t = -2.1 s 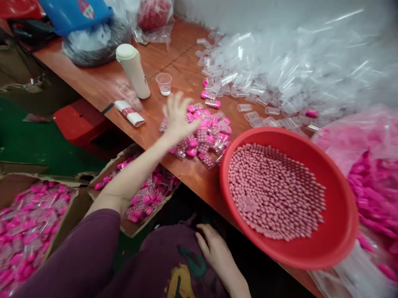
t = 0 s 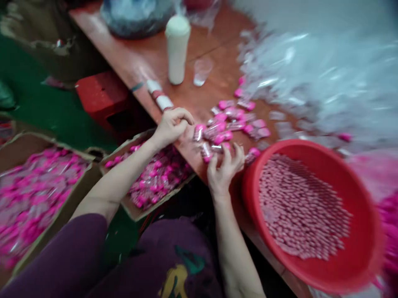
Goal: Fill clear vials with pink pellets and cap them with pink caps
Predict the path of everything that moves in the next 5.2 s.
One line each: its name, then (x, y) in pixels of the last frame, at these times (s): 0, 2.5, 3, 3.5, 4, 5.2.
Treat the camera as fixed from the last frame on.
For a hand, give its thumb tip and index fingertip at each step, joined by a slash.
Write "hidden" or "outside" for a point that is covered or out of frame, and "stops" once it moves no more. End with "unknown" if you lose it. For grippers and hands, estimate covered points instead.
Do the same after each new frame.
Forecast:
bunch of filled pink-capped vials: (215, 134) (174, 171) (174, 171) (156, 162) (159, 158) (173, 179)
left hand: (185, 119)/(192, 122) (244, 94)/(243, 94) (234, 110)/(237, 113) (163, 160)/(156, 152) (181, 160)/(180, 149) (270, 199)/(265, 197)

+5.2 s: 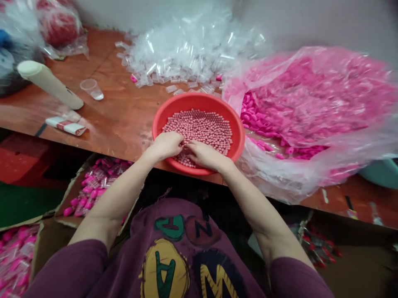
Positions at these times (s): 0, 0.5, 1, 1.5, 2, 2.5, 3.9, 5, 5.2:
handful of empty clear vials: (190, 88) (190, 88) (190, 88) (190, 88) (202, 100) (210, 84) (194, 128) stops
heap of empty clear vials: (190, 51) (190, 51) (190, 51) (190, 51) (190, 51) (190, 51) (201, 68) (197, 81) (197, 77)
left hand: (180, 143)/(181, 144) (180, 132)/(185, 133) (180, 127)/(183, 128) (172, 95)/(168, 89) (193, 106)/(199, 85) (212, 81)/(215, 69) (187, 39)/(179, 42) (195, 75)/(183, 72) (199, 80)/(190, 77)
right hand: (190, 152)/(184, 148) (191, 146)/(186, 144) (190, 147)/(184, 142) (225, 83)/(220, 81) (208, 105)/(209, 86) (213, 86)/(208, 76) (213, 41)/(223, 39) (206, 81)/(211, 79) (198, 82)/(206, 77)

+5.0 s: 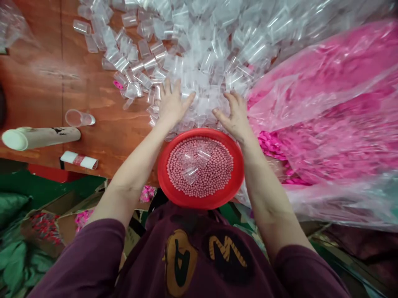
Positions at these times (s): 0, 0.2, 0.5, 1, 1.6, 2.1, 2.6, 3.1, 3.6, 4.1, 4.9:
handful of empty clear vials: (194, 161) (194, 161) (194, 161) (186, 181) (180, 177) (183, 179) stops
heap of empty clear vials: (200, 93) (202, 87) (201, 98) (202, 115) stops
clear plastic vial: hidden hidden hidden hidden (199, 178) (196, 185) (198, 195) (201, 171) (218, 162) (210, 197) (192, 200)
pink cap: hidden hidden hidden hidden hidden hidden hidden hidden hidden (263, 172) (198, 202)
left hand: (196, 96)/(180, 79) (203, 99)/(191, 89) (192, 109)/(197, 107) (196, 177)/(209, 157) (191, 187)/(190, 186) (188, 183)/(193, 180) (197, 191)/(194, 184) (207, 176)/(206, 168) (210, 162)/(213, 165) (211, 196)/(214, 190) (197, 191)/(199, 194)
right hand: (210, 111)/(220, 93) (201, 105)/(214, 87) (202, 122)/(201, 109) (202, 175)/(196, 165) (208, 183)/(199, 180) (199, 186)/(198, 181) (204, 195)/(207, 188) (221, 194)/(222, 185) (276, 174)/(274, 166) (263, 162)/(262, 159) (203, 197)/(198, 195)

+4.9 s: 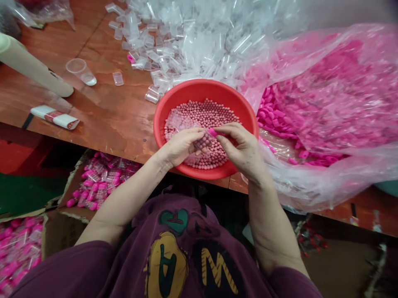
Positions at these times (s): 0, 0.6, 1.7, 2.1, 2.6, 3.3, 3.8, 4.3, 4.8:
clear plastic vial: (202, 141) (204, 137) (203, 139) (201, 140) (197, 135) (123, 129) stops
pink cap: (213, 132) (211, 127) (210, 131) (205, 132) (198, 124) (122, 121) stops
clear plastic vial: hidden hidden hidden hidden hidden (204, 133) (212, 131) (225, 134) (216, 132)
pink cap: hidden hidden hidden hidden hidden hidden hidden (265, 143) (284, 122)
left hand: (208, 132)/(210, 136) (213, 133)/(212, 132) (212, 134)/(210, 132) (208, 135)/(208, 134) (197, 127)/(201, 121) (152, 117)/(158, 112) (205, 138)/(208, 134) (224, 143)/(227, 140) (215, 128)/(217, 122)
right hand: (217, 136)/(211, 131) (214, 132)/(210, 126) (199, 146)/(204, 120) (196, 142)/(203, 120) (191, 139)/(197, 115) (207, 137)/(205, 134) (294, 142)/(288, 134) (266, 144)/(261, 140) (280, 124)/(282, 119)

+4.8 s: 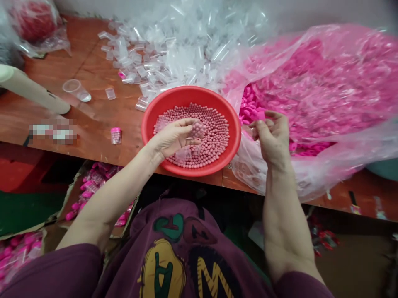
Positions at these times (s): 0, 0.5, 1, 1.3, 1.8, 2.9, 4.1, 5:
clear plastic vial: (198, 131) (195, 134) (193, 134) (192, 136) (193, 137) (193, 139) (196, 142) (124, 129)
pink cap: (261, 116) (202, 124) (200, 127) (198, 129) (197, 129) (198, 131) (200, 133) (124, 122)
left hand: (196, 127)/(198, 121) (189, 130)/(189, 127) (189, 130)/(187, 126) (191, 129)/(189, 128) (193, 130)/(193, 128) (194, 131)/(192, 130) (196, 132)/(191, 132) (129, 123)/(127, 115)
right hand: (256, 117)/(259, 114) (197, 120)/(197, 121) unknown

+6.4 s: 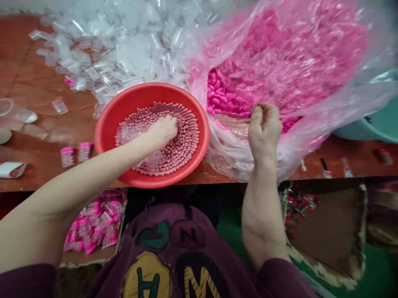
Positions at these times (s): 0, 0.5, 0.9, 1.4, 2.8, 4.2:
clear plastic vial: (174, 127) (181, 126) (164, 135) (158, 144) (155, 144) (150, 145)
pink flip-top cap: hidden (219, 123) (241, 117) (168, 126) (159, 138) (150, 137)
left hand: (170, 129)/(173, 132) (189, 134)/(188, 128) (171, 139)/(168, 131) (160, 146)/(164, 138) (157, 145)/(160, 138) (157, 141)/(158, 141)
right hand: (255, 109)/(253, 103) (221, 125)/(222, 130) (231, 116)/(237, 115) (172, 133)/(172, 122) (166, 142)/(163, 136) (157, 142)/(150, 138)

